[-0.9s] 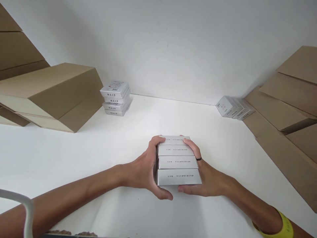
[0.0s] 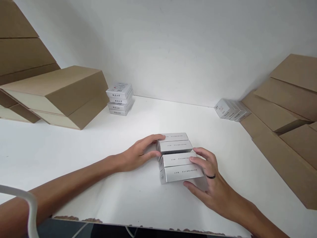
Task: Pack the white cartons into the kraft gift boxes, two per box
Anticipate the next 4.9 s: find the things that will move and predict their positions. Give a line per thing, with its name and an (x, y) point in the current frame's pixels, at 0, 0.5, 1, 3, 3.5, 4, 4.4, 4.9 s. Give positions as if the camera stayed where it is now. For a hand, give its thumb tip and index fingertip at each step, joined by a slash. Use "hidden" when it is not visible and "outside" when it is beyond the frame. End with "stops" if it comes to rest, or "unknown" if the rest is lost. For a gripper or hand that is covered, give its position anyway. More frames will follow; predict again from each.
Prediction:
white carton: (173, 137) (172, 137) (173, 135) (182, 135) (184, 138) (185, 137) (189, 137) (183, 136)
white carton: (176, 146) (180, 149) (180, 143) (185, 144) (185, 146) (185, 147) (188, 144) (187, 145)
white carton: (180, 159) (182, 168) hidden (187, 156) (185, 157) (185, 158) (186, 152) (185, 153)
white carton: (182, 173) (186, 184) (197, 172) (187, 168) (184, 170) (184, 171) (184, 164) (181, 166)
left hand: (159, 152)/(165, 138) (168, 159)/(166, 136) (171, 152)/(166, 135) (173, 182)/(177, 140) (175, 187)/(180, 134) unknown
right hand: (189, 181)/(190, 160) (194, 184)/(195, 166) (218, 179)/(216, 199) (201, 184)/(199, 147) (186, 190)/(191, 138) (185, 184)/(191, 140) (187, 184)/(193, 136) (173, 184)/(179, 135)

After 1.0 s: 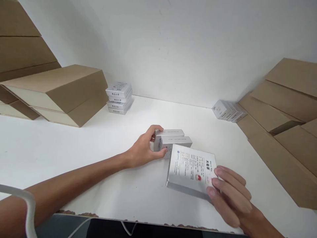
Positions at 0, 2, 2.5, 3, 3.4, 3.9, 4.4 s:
white carton: (169, 134) (178, 133) (181, 136) (181, 136) (185, 135) (179, 134) (173, 132)
white carton: (176, 141) (181, 142) (181, 144) (181, 145) (184, 142) (183, 143) (174, 140)
white carton: hidden (183, 154) (181, 155) (181, 156) (182, 149) (181, 151) (174, 148)
white carton: (192, 169) (183, 166) (180, 168) (180, 169) (180, 161) (177, 164) (174, 160)
left hand: (167, 149)/(163, 133) (169, 179)/(173, 138) (170, 183)/(176, 132) unknown
right hand: (213, 176)/(210, 195) (196, 181)/(195, 146) (181, 186)/(187, 136) (181, 181)/(187, 138) (182, 181)/(189, 135) (169, 180)/(176, 133) (170, 178)/(177, 132)

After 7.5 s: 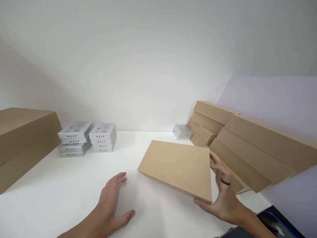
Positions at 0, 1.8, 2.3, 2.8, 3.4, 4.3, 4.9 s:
white carton: (76, 130) (78, 131) (70, 135) (140, 161) (140, 189) (136, 194) (136, 194)
white carton: (75, 140) (75, 140) (75, 140) (75, 140) (75, 140) (55, 130) (161, 171)
kraft gift box: (177, 168) hidden hidden hidden (156, 180) (155, 181) (154, 183)
left hand: (127, 204)/(125, 178) (88, 140)/(71, 130) (77, 141)/(52, 132) (142, 173)/(145, 162) (154, 191)/(150, 182) (75, 135)/(45, 127) (163, 185)/(162, 165)

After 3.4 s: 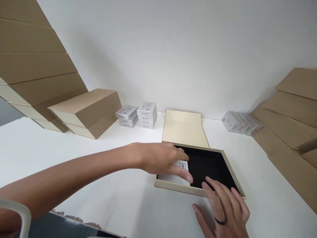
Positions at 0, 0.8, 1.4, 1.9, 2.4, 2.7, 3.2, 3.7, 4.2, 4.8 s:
white carton: (126, 112) (116, 104) (203, 162) (206, 170) (208, 178) stops
white carton: (128, 120) (128, 120) (128, 120) (128, 120) (128, 120) (129, 116) (180, 156) (168, 174) stops
white carton: (128, 125) (128, 125) (128, 125) (128, 125) (128, 125) (128, 125) (128, 125) (128, 125) (128, 125) (119, 111)
kraft gift box: (197, 169) (196, 171) (194, 172) (193, 170) (193, 171) (194, 172) (194, 173) (190, 172) stops
left hand: (195, 182)/(188, 168) (127, 110)/(111, 101) (206, 178)/(206, 155) unknown

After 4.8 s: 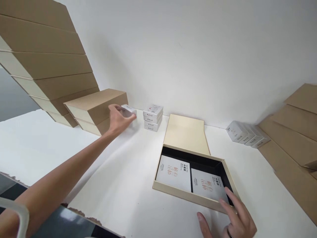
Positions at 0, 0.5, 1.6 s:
white carton: (174, 173) (174, 173) (174, 180)
white carton: (128, 111) (210, 191) (216, 186)
left hand: (136, 115)/(123, 108) (234, 208)/(226, 168) (190, 206)/(189, 172)
right hand: (200, 207)/(216, 202) (213, 211)/(234, 223) (224, 214)/(234, 206)

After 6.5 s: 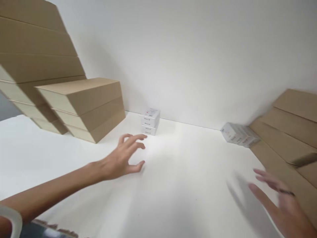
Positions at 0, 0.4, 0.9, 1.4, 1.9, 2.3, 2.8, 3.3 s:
bunch of white cartons: (239, 134) (242, 134) (238, 130) (237, 130) (239, 130) (238, 130) (235, 129) (218, 135)
left hand: (140, 156)/(141, 148) (165, 159)/(164, 149) (166, 159)/(164, 149) (165, 158)/(163, 149) (165, 158)/(163, 149) (165, 158)/(163, 150) stops

